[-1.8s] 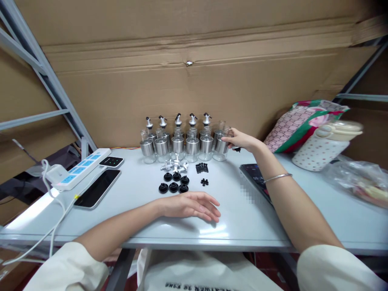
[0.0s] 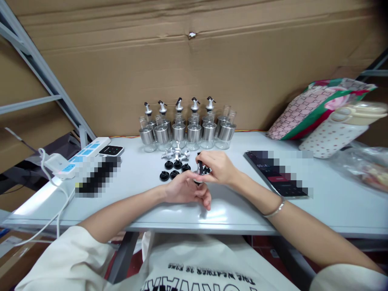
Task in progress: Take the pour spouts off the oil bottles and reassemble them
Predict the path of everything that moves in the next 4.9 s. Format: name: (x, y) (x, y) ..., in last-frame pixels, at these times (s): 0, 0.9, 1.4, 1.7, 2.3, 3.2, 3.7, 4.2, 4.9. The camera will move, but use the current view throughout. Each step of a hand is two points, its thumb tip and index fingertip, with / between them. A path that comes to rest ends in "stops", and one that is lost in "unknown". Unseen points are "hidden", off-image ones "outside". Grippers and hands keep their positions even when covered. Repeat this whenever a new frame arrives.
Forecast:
silver spout cover: (199, 178) (198, 181) (198, 186) (198, 186) (198, 187) (194, 180) (198, 182) (200, 193) (198, 184)
black spout lever: (201, 167) (200, 172) (199, 175) (200, 175) (200, 175) (199, 177) (198, 178) (198, 177) (215, 157)
left hand: (198, 176)/(193, 192) (199, 188)/(192, 193) (198, 187)/(193, 195) (199, 188)/(193, 196) (199, 189)/(194, 197) (207, 199)/(192, 195) (210, 203)/(199, 199) (215, 213)/(204, 205) (213, 193)/(207, 200)
right hand: (194, 181)/(196, 167) (197, 190)/(204, 175) (193, 186)/(202, 173) (193, 185)/(202, 174) (194, 183)/(203, 174) (191, 187)/(199, 174) (189, 188)/(200, 179) (193, 164)/(201, 176) (223, 156)/(213, 157)

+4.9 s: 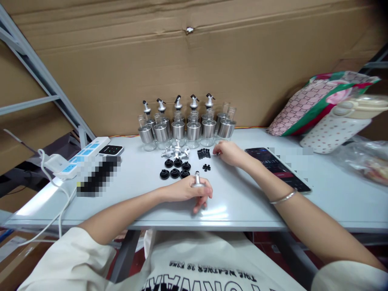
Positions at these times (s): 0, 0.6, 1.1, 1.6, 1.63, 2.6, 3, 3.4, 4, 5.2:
small black spout tip: (197, 173) (197, 172) (196, 172) (195, 169) (195, 169) (200, 155) (202, 150) (203, 149) (205, 163) (204, 166)
left hand: (213, 191)/(208, 197) (214, 192)/(208, 196) (211, 186)/(209, 196) (214, 187)/(210, 186) (214, 187)/(210, 186) (215, 195)/(213, 191) (214, 198)/(212, 194) (213, 198)/(212, 194) (214, 199)/(213, 194) (214, 193)/(212, 192)

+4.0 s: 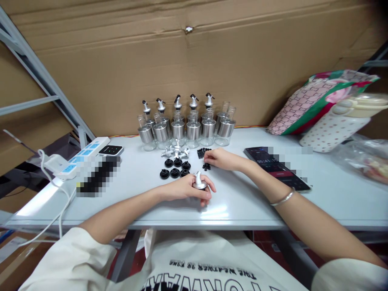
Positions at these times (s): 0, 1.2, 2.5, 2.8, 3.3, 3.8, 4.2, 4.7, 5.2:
silver spout cover: (199, 182) (199, 180) hidden hidden (203, 162) (197, 169) (201, 175) (204, 179) (203, 178)
round black spout base: (202, 188) (202, 186) (196, 173) (197, 172) (205, 158) (198, 163) hidden hidden hidden
left hand: (214, 198)/(213, 193) (214, 192)/(212, 191) (191, 156)/(212, 191) (191, 156)/(212, 191) (199, 161)/(214, 191) (208, 177)/(213, 189) (210, 180)/(213, 190) stops
right hand: (205, 160)/(205, 164) (205, 159)/(205, 163) (195, 169)/(194, 170) (196, 167)/(194, 169) (206, 160)/(198, 159) (195, 156)/(198, 165) (192, 171)/(200, 170) (190, 169)/(205, 180) (191, 167)/(208, 175)

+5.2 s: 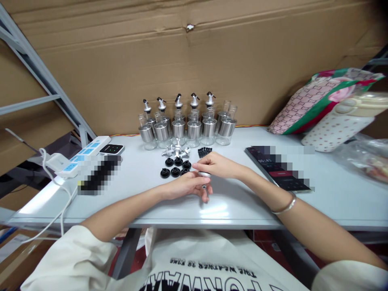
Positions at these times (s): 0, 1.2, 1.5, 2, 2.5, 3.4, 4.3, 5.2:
silver spout cover: (204, 177) (198, 168) (197, 168) (197, 165) (202, 170) (199, 172) (204, 172) (201, 165)
left hand: (212, 181)/(209, 186) (201, 177)/(190, 180) (200, 175)/(187, 179) (200, 172)/(188, 179) (203, 167)/(195, 187) (209, 179)/(203, 194) (208, 174)/(204, 202) (203, 167)/(196, 189)
right hand: (191, 167)/(209, 175) (193, 159)/(203, 169) (194, 160)/(202, 169) (199, 160)/(200, 164) (195, 160)/(205, 170) (192, 164)/(203, 171) (195, 162)/(207, 174) (201, 156)/(198, 160)

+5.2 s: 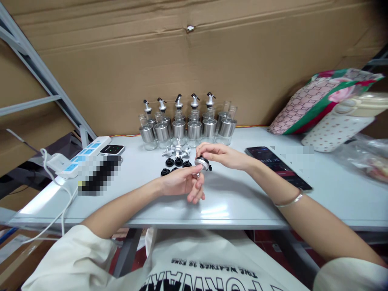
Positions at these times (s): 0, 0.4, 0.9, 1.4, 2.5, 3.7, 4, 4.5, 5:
silver spout cover: (201, 165) (205, 174) (203, 170) (200, 168) (162, 147) (144, 152) (144, 152) (153, 150) (164, 149)
round black spout base: (204, 160) (207, 170) (205, 166) (203, 162) (199, 153) (192, 171) stops
left hand: (204, 168)/(197, 189) (211, 176)/(209, 198) (206, 173)/(205, 190) (200, 168)/(195, 188) (160, 147)/(161, 145) (188, 178)/(189, 162) (187, 176)/(187, 160) (151, 154)/(153, 150) (160, 150)/(163, 147)
right hand: (202, 157)/(198, 160) (198, 165)/(203, 170) (202, 163)/(201, 166) (203, 160)/(200, 161) (202, 153)/(201, 150) (200, 172)/(194, 171) (198, 174)/(193, 173) stops

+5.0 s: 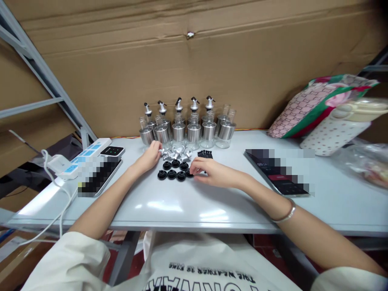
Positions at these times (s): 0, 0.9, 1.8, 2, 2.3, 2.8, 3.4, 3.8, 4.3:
glass bottle with steel sleeve: (209, 118) (209, 118) (209, 112) (216, 83) (198, 138) (193, 180) (189, 177) (202, 193) (199, 186)
silver and black pour spout: (210, 103) (210, 103) (214, 87) (240, 45) (218, 96) (182, 136) (189, 129) (206, 119) (206, 141)
left hand: (159, 152)/(162, 149) (168, 152)/(165, 158) (183, 165)/(188, 167) (179, 159)/(182, 154) (198, 171)/(184, 148) (201, 212)/(211, 188) (182, 210)/(203, 189) (204, 226)/(215, 200) (205, 215)/(215, 194)
right hand: (197, 178)/(192, 177) (193, 145)/(188, 144) (213, 82)/(211, 84) (242, 33)/(232, 42) (219, 46)/(220, 85) (160, 105)/(185, 129) (183, 87)/(192, 120) (196, 90)/(208, 111) (200, 163)/(204, 163)

